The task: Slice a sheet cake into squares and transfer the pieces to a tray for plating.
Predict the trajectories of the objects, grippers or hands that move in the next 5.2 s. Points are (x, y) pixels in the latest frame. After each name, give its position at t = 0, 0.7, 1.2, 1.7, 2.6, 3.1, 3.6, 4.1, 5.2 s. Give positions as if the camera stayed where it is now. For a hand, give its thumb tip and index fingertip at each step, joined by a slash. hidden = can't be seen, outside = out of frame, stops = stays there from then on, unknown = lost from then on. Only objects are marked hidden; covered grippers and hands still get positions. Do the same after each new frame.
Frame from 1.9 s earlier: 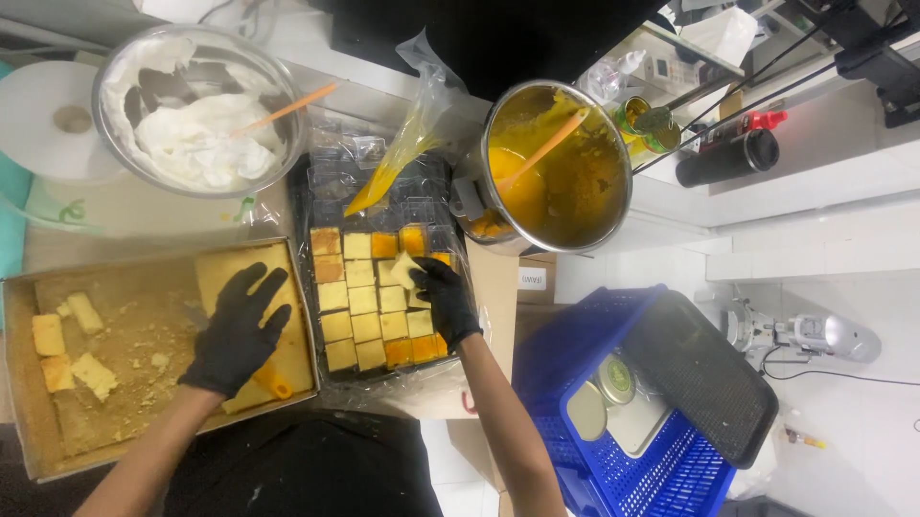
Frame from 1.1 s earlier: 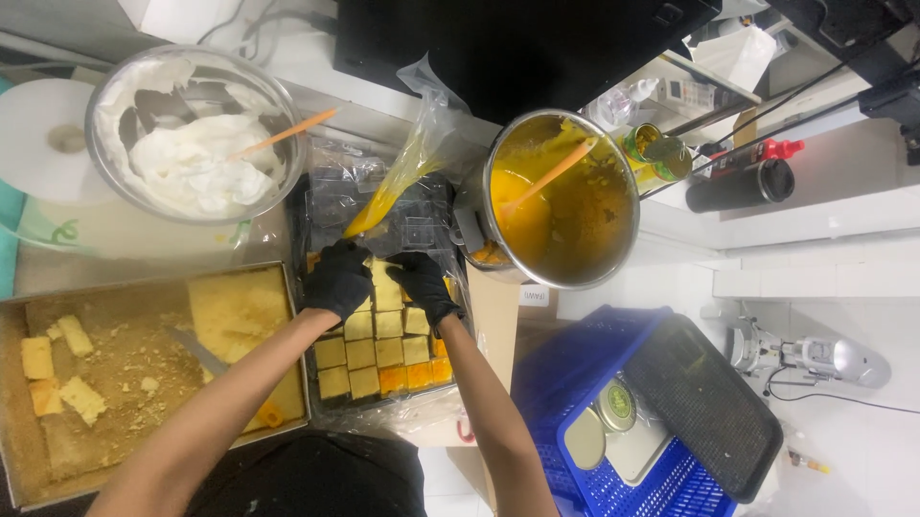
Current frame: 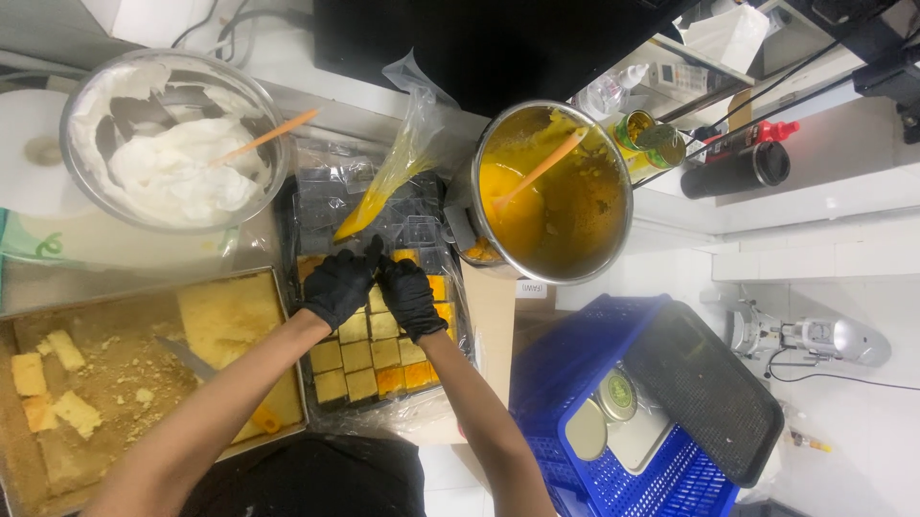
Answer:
yellow-handled knife: (210, 376) (210, 376) (210, 376) (209, 398) (96, 424) (266, 363) (251, 365) (238, 357) (243, 347)
small cake offcut: hidden hidden (240, 331) (240, 331) (240, 331) (176, 334) (92, 338) (125, 315) (125, 315)
left hand: (365, 277)/(375, 247) (303, 290)/(304, 261) (171, 385)/(161, 379) (199, 371)/(183, 366) (68, 410)/(67, 404) (222, 337)/(180, 298) (154, 354)/(130, 312) (228, 290)/(207, 298) (237, 289)/(201, 293)
right hand: (372, 265)/(384, 257) (367, 275)/(367, 259) (376, 276)/(382, 273) (252, 422)/(248, 391) (127, 469)/(130, 408) (269, 410)/(282, 374) (266, 401)/(271, 370) (251, 396)/(252, 361) (240, 384)/(257, 345)

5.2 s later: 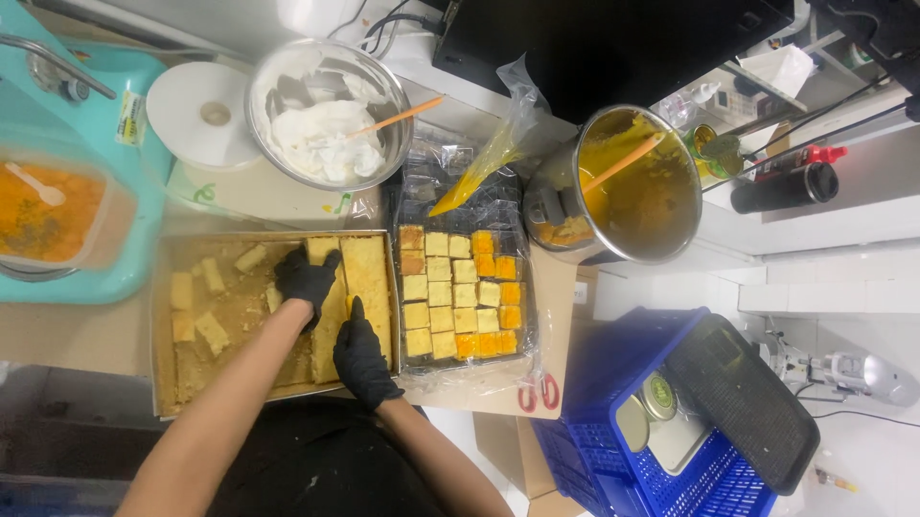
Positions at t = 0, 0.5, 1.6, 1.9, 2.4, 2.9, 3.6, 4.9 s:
yellow-handled knife: (348, 294) (349, 293) (345, 318) (351, 342) (353, 360) (355, 371) (360, 376) (421, 371)
long cake strip: (325, 309) (325, 309) (325, 309) (325, 309) (325, 309) (325, 309) (325, 309) (303, 311)
left hand: (338, 247)/(301, 250) (337, 247)/(303, 252) (341, 311)/(302, 287) (334, 326)/(308, 296) (335, 322)/(306, 294) (345, 340)/(306, 297) (343, 356)/(310, 318) (312, 301)/(314, 294)
right hand: (342, 327)/(357, 297) (338, 330)/(348, 305) (339, 369)/(359, 327) (351, 379)/(366, 344) (359, 388)/(364, 374) (357, 404)/(373, 389) (374, 389)/(385, 393) (444, 384)/(426, 375)

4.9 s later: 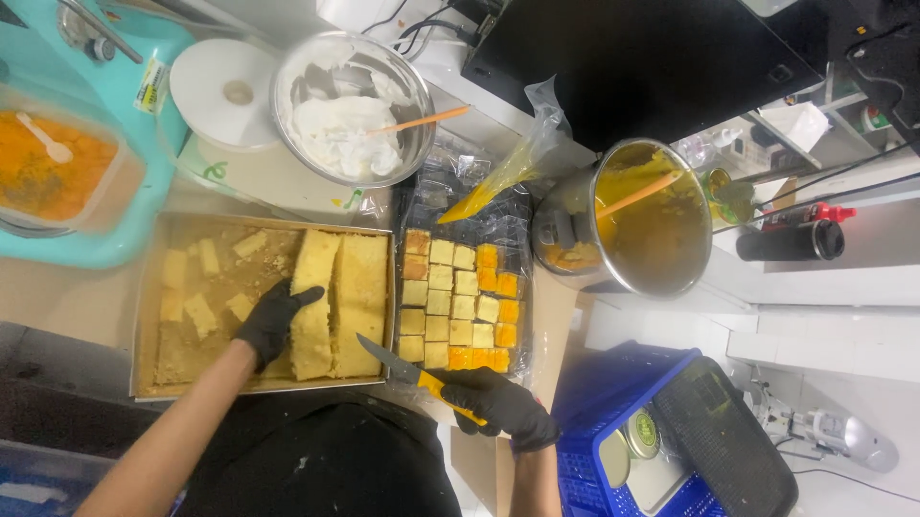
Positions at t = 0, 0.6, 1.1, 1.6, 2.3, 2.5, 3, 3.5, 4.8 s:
yellow-handled knife: (421, 378) (434, 372) (429, 353) (442, 320) (375, 319) (377, 322) (377, 319) (375, 306) (365, 336)
long cake strip: (310, 303) (299, 305) (258, 294) (310, 302) (305, 305) (305, 306) (304, 304) (308, 303) (318, 298)
cake square: hidden hidden hidden hidden hidden hidden (362, 273) (363, 269) (472, 351)
left hand: (319, 293)/(321, 286) (287, 291)/(303, 290) (250, 303)/(260, 269) (369, 318)/(364, 252) (349, 293)/(352, 271) (344, 291)/(349, 269) (347, 293)/(350, 275) (348, 280)/(343, 270) (478, 354)/(469, 337)
right hand: (445, 393)/(426, 382) (456, 386)/(443, 379) (454, 374)/(438, 360) (444, 363)/(451, 327) (384, 348)/(388, 329) (379, 350)/(385, 334) (383, 349)/(387, 336) (381, 330)/(386, 313) (489, 350)/(488, 335)

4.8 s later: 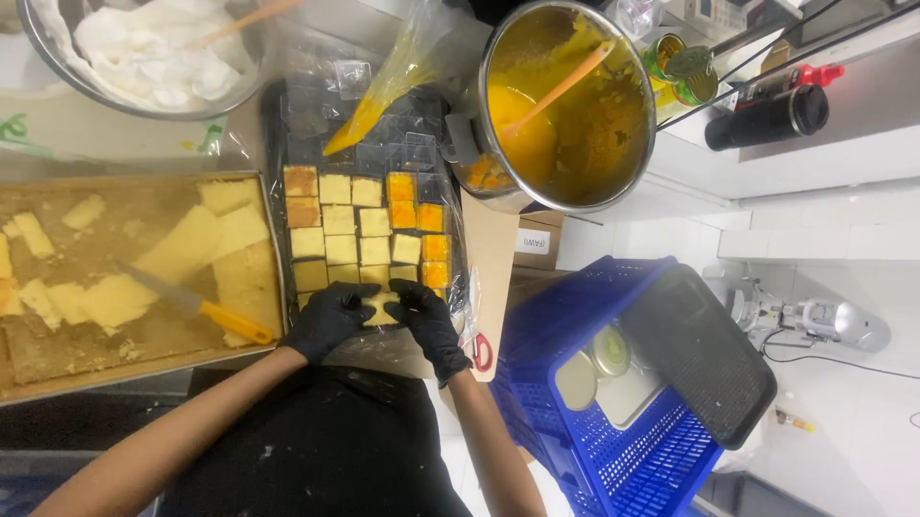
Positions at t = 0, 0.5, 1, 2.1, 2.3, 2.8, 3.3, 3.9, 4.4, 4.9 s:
yellow-handled knife: (198, 303) (198, 303) (198, 303) (198, 303) (198, 303) (198, 303) (181, 326) (260, 305) (261, 300) (249, 286)
long cake strip: (151, 273) (151, 273) (151, 273) (151, 273) (151, 273) (130, 311) (153, 288) (169, 291) (175, 294) (153, 298)
left hand: (382, 311)/(373, 293) (387, 313)/(382, 296) (388, 314)/(387, 291) (393, 306)/(379, 309) (397, 307)/(384, 309) (243, 251)/(246, 219) (184, 273)/(176, 234) (204, 273)/(208, 244) (205, 276)/(211, 249) (187, 241)/(179, 230)
right hand: (403, 303)/(404, 286) (392, 314)/(402, 302) (389, 314)/(407, 303) (386, 360)/(387, 351) (392, 353)/(391, 349) (367, 349)/(367, 325) (211, 330)/(222, 306) (279, 332)/(282, 316) (279, 325)/(285, 307) (253, 310)/(262, 286)

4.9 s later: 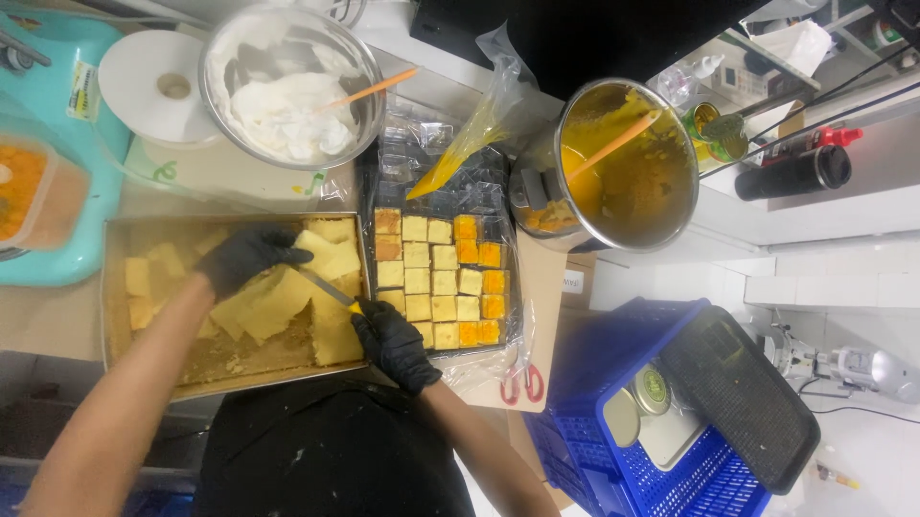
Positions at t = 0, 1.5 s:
yellow-handled knife: (345, 300) (311, 326)
cake square: (316, 250) (475, 335)
left hand: (309, 258)/(299, 249) (472, 337)/(470, 323)
right hand: (351, 320)/(357, 300) (478, 335)/(490, 323)

